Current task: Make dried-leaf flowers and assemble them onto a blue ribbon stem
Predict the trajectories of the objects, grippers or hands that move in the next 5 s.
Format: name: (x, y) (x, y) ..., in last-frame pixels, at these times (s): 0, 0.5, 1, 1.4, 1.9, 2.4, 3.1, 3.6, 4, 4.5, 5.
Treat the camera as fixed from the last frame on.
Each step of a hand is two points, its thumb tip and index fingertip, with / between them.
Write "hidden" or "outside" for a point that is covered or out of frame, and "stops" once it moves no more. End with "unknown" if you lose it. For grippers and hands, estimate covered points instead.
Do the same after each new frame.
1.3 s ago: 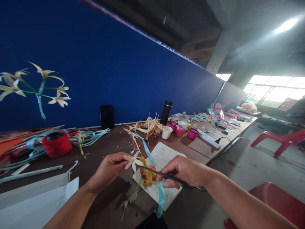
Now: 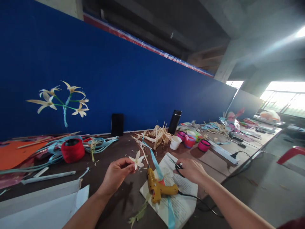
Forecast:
small cream dried-leaf flower: (137, 162) (134, 160) (133, 157) (138, 162) (141, 164) stops
black-handled scissors: (177, 166) (177, 167) (175, 171) (171, 182) (168, 184) stops
left hand: (136, 165)/(135, 168) (134, 163)/(133, 163) (133, 161)/(132, 163) (136, 165)/(135, 168) (137, 168)/(137, 172) stops
right hand: (176, 171)/(177, 165) (176, 171)/(176, 166) (171, 175)/(170, 170) (170, 193)/(163, 186) (169, 197)/(161, 187) (169, 197)/(162, 188) (168, 195)/(161, 187) (167, 196)/(163, 191) (168, 198)/(162, 191) stops

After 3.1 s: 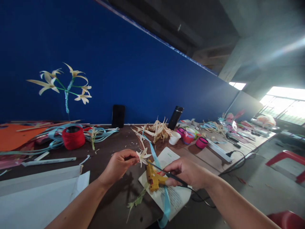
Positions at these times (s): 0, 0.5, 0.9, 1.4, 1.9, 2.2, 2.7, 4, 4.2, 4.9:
right hand: (168, 185)/(161, 177) (166, 185)/(162, 180) (168, 187)/(161, 181) (166, 185)/(161, 181) (167, 186)/(162, 183) (167, 187)/(162, 183) (167, 187)/(163, 184) (169, 186)/(165, 181) (171, 188)/(165, 184) (168, 189)/(162, 184)

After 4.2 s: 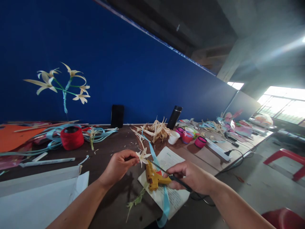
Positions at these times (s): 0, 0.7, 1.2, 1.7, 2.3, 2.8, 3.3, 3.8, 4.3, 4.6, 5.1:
black-handled scissors: (170, 176) (168, 175) (167, 176) (164, 174) (164, 176) (165, 175) (165, 175) (165, 175) (165, 175) (165, 174) (174, 162)
right hand: (170, 186)/(164, 183) (168, 188)/(162, 183) (165, 185)/(161, 176) (169, 179)/(161, 171) (169, 181)/(162, 175) (169, 180)/(162, 175) (169, 181)/(161, 174) (169, 181)/(161, 173) (171, 180)/(161, 172) (170, 179)/(162, 172) (174, 169)/(173, 160)

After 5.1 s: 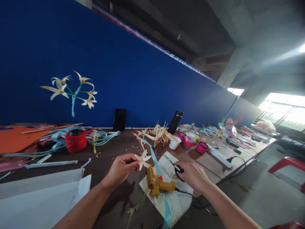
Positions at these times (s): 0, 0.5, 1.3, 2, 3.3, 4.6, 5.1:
small cream dried-leaf flower: (142, 159) (141, 158) (138, 154) (134, 151) (137, 152) (139, 151) (142, 149)
left hand: (143, 163)/(142, 165) (142, 161)/(142, 163) (140, 158)/(138, 160) (137, 155)/(133, 158) (138, 156)/(134, 156) (134, 149)/(130, 157) (135, 150)/(133, 157)
right hand: (176, 175)/(174, 165) (178, 179)/(177, 169) (155, 154)/(153, 154) (140, 147)/(138, 153) (136, 155)/(136, 155) (140, 155)/(140, 154) (141, 152)/(141, 156)

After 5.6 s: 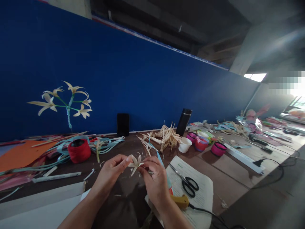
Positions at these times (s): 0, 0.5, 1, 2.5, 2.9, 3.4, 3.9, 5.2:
small cream dried-leaf flower: (136, 164) (134, 169) (134, 169) (142, 161) (141, 161) (141, 162) (141, 160) (143, 159)
left hand: (131, 157)/(130, 165) (133, 163)/(134, 167) (131, 160)/(133, 167) (142, 166)/(145, 179) (145, 169)/(141, 178) (143, 165)/(141, 175) (141, 165)/(136, 174) (141, 167)/(141, 165)
right hand: (140, 168)/(137, 167) (137, 171)/(134, 171) (137, 171)/(134, 172) (147, 166)/(146, 164) (146, 165)/(143, 165) (145, 166)/(143, 167) (146, 166)/(143, 166) (145, 163)/(143, 164)

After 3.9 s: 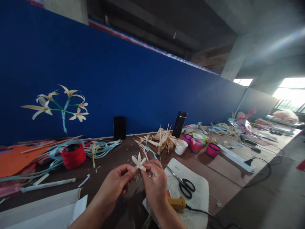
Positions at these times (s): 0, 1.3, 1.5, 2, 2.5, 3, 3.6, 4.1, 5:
small cream dried-leaf flower: (139, 163) (141, 162) (139, 163) (137, 165) (136, 163) (137, 162) (141, 158) (141, 158) (131, 156)
left hand: (138, 168)/(134, 177) (139, 170)/(138, 168) (139, 173)/(141, 170) (137, 172)/(140, 170) (135, 172)/(138, 171) (138, 171)/(139, 169) (140, 174)/(139, 173) (141, 171)/(141, 176) (133, 167)/(133, 169)
right hand: (143, 169)/(140, 169) (142, 166)/(141, 167) (141, 168)/(140, 169) (139, 169)/(137, 171) (139, 169)/(139, 168) (139, 168)/(138, 168) (141, 166)/(141, 167) (142, 166)/(141, 168) (157, 154)/(156, 150)

